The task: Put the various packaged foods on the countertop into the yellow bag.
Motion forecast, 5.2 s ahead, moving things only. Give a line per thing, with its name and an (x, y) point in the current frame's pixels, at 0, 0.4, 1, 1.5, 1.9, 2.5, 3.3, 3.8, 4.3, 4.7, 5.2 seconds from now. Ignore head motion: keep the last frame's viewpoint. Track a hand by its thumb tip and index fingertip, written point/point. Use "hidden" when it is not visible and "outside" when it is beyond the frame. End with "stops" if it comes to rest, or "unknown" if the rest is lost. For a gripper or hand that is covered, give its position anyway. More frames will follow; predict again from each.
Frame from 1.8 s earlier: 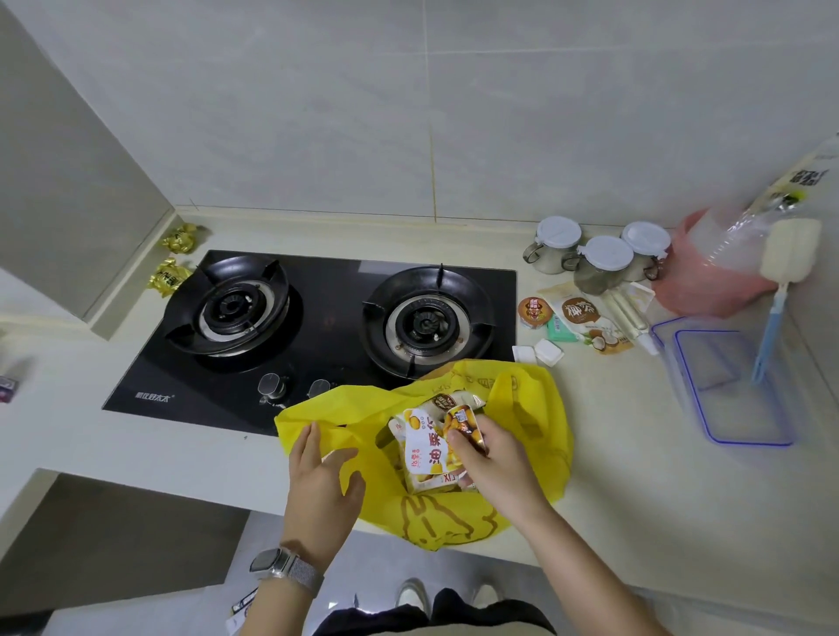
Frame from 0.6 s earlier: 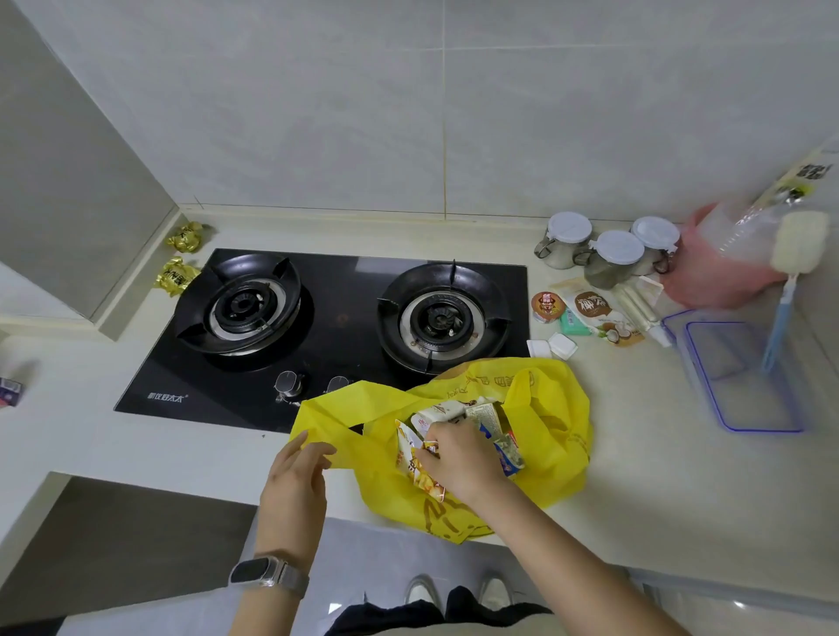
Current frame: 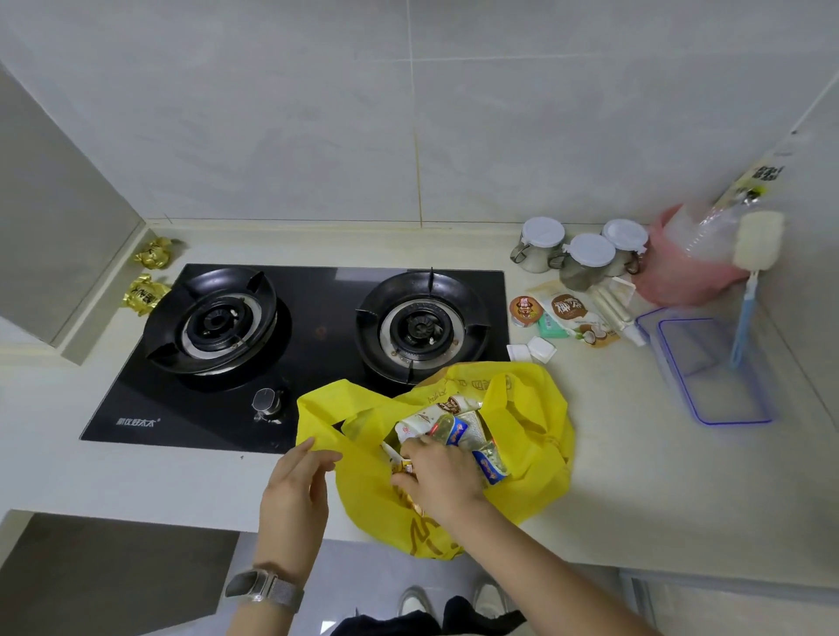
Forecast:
yellow bag: (442, 456) (442, 456) (442, 456) (442, 456) (442, 456) (442, 456) (442, 456) (444, 469) (472, 460) (475, 478) (475, 463)
small orange snack packet: (404, 472) (407, 489) stops
small white butter portion: (541, 349) (541, 349) (541, 349) (541, 349) (537, 352) (582, 327) (471, 422) (488, 438) (504, 453) stops
left hand: (319, 479)/(339, 465) (342, 456)/(354, 435) (379, 432)/(390, 409) (388, 434)/(400, 413) (383, 447)/(394, 423) (393, 461)/(403, 443) (386, 472)/(399, 453) (358, 490)/(386, 446) (358, 493)/(362, 510) (383, 515)/(392, 514) (400, 504)/(403, 463)
right hand: (388, 469)/(405, 449) (505, 392)/(506, 392) (584, 378)/(589, 365) (564, 375)/(562, 337) (542, 366)/(536, 341) (572, 332)/(577, 322) (473, 422)/(471, 415) (523, 484)/(534, 448) (622, 449)/(604, 439) (546, 424)/(532, 410) (510, 422)/(504, 381)

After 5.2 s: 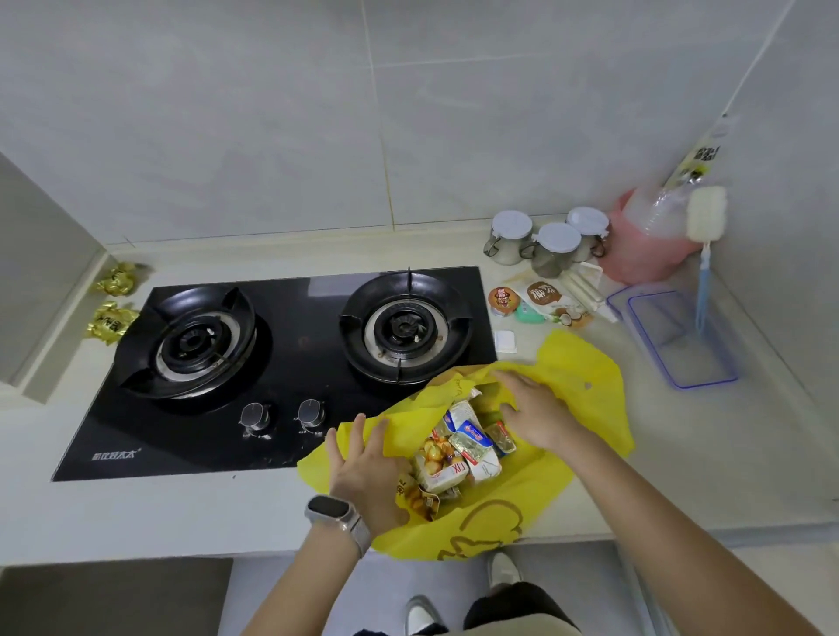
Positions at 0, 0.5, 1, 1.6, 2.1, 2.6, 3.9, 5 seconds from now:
yellow bag: (472, 452) (476, 437) (483, 415) (490, 412) (492, 413) (492, 423) (488, 433) (488, 423)
shredded coconut packet: (549, 300) (549, 300) (549, 300) (542, 298) (568, 255) (440, 363) (491, 387) (491, 387)
left hand: (405, 499)/(403, 458) (401, 441)/(400, 394) (399, 403)/(407, 342) (451, 452)/(411, 361) (430, 443)/(421, 383) (433, 437)/(402, 374) (419, 438)/(387, 374) (415, 415)/(374, 368)
right hand: (503, 405)/(492, 368) (539, 399)/(516, 345) (548, 392)/(538, 363) (554, 337)/(558, 313) (584, 278)/(577, 286) (489, 420)/(483, 413) (509, 395)/(517, 349) (504, 359)/(501, 345)

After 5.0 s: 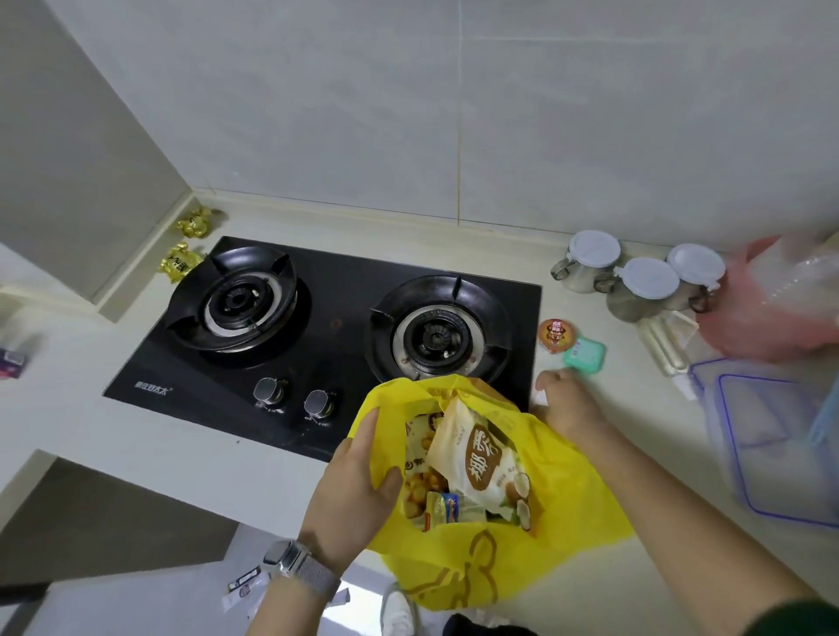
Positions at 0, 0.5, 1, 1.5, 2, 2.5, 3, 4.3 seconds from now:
yellow bag: (478, 492) (489, 493) (494, 480) (496, 491) (510, 486) (511, 481) (501, 488) (494, 482)
small white butter portion: (540, 395) (505, 432) (533, 405) (526, 433) stops
small green tub: (585, 355) (585, 355) (585, 355) (585, 355) (580, 356) (578, 369) (515, 436) (505, 414)
left hand: (399, 458)/(372, 393) (405, 462)/(377, 395) (413, 450)/(394, 372) (407, 470)/(388, 397) (427, 455)/(409, 384) (426, 453)/(404, 390) (425, 456)/(409, 392) (421, 454)/(402, 391)
right hand: (537, 404)/(539, 386) (509, 427)/(500, 415) (530, 407)/(530, 381) (525, 460)/(519, 425) (563, 381)/(593, 337) (560, 383)/(587, 360) (489, 463)/(508, 410) (561, 323)/(544, 290)

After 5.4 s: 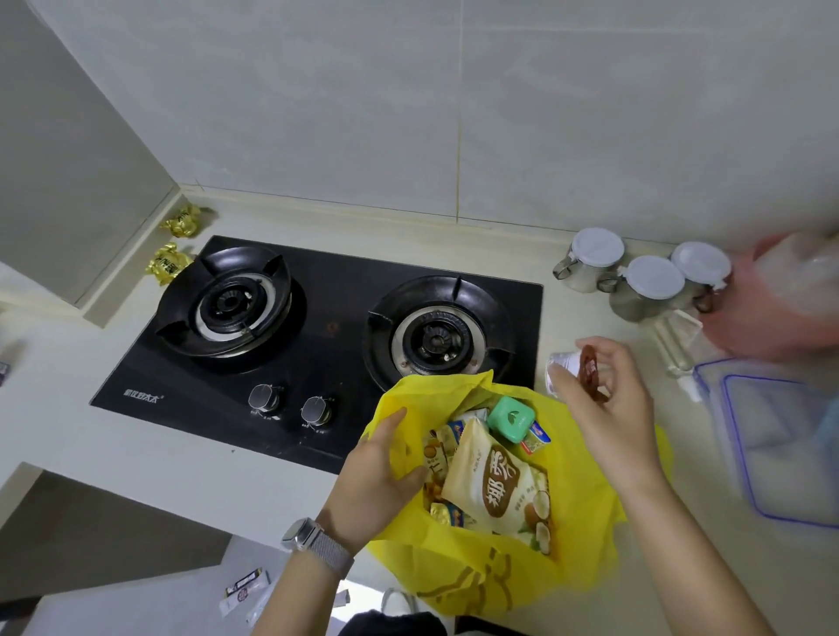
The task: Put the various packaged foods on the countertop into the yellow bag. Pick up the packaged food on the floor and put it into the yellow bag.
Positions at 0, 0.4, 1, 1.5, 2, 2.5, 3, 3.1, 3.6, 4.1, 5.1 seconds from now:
yellow bag: (505, 492) (502, 486) (499, 483) (496, 480) (488, 472) (492, 468) (494, 460) (494, 456) (497, 420) stops
orange-lidded sauce cup: (578, 374) (523, 444) (536, 445) (537, 450) (544, 453) (548, 463) (542, 484) (541, 487) (506, 552) (525, 593) hidden
left hand: (430, 454)/(404, 390) (438, 461)/(416, 393) (439, 471)/(418, 399) (441, 470)/(420, 399) (445, 468)/(421, 399) (440, 472)/(421, 406) (423, 496)/(422, 424) (414, 503)/(413, 430) (343, 543)/(324, 459) outside outside
right hand: (550, 368)/(575, 349) (510, 461)/(502, 420) (534, 464)/(524, 421) (531, 471)/(528, 420) (536, 461)/(545, 414) (546, 477)/(546, 441) (548, 499)/(548, 456) (548, 512)/(549, 462) (502, 519)/(501, 463) (355, 612)/(348, 544) outside

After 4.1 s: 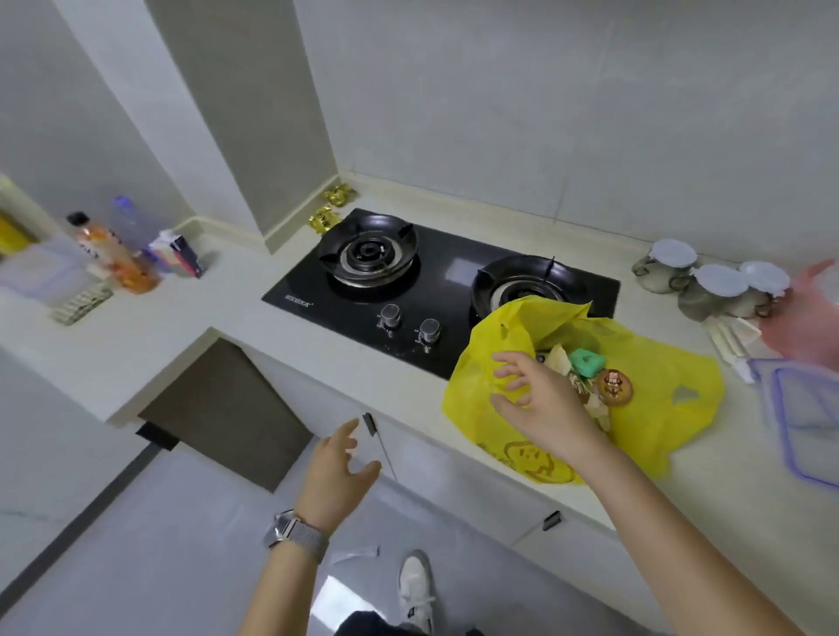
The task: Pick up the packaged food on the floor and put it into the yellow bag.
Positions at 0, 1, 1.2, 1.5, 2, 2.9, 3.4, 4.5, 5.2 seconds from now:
white stick sachet with red logo: (355, 555) (355, 555) (355, 555) (355, 555) (355, 555) (346, 558) (357, 550) (334, 528) (308, 512)
white stick sachet with red logo: hidden (289, 530) (289, 530) (289, 530) (289, 530) (305, 530) (311, 525) (322, 525) (292, 504)
left hand: (378, 458)/(356, 414) (151, 553)/(145, 512) (141, 561)/(141, 520) (170, 563)/(178, 528) (246, 574)/(251, 552) (293, 548)/(295, 536) (303, 541)/(300, 535) (324, 539)/(333, 535) (295, 525)/(310, 523)
right hand: (490, 394)/(490, 355) (310, 535)/(305, 512) (294, 569)/(295, 546) (305, 571)/(306, 544) (334, 578)/(338, 561) (350, 592)/(350, 566) (354, 551)/(353, 554) (329, 521)/(321, 524) (301, 505)/(296, 505)

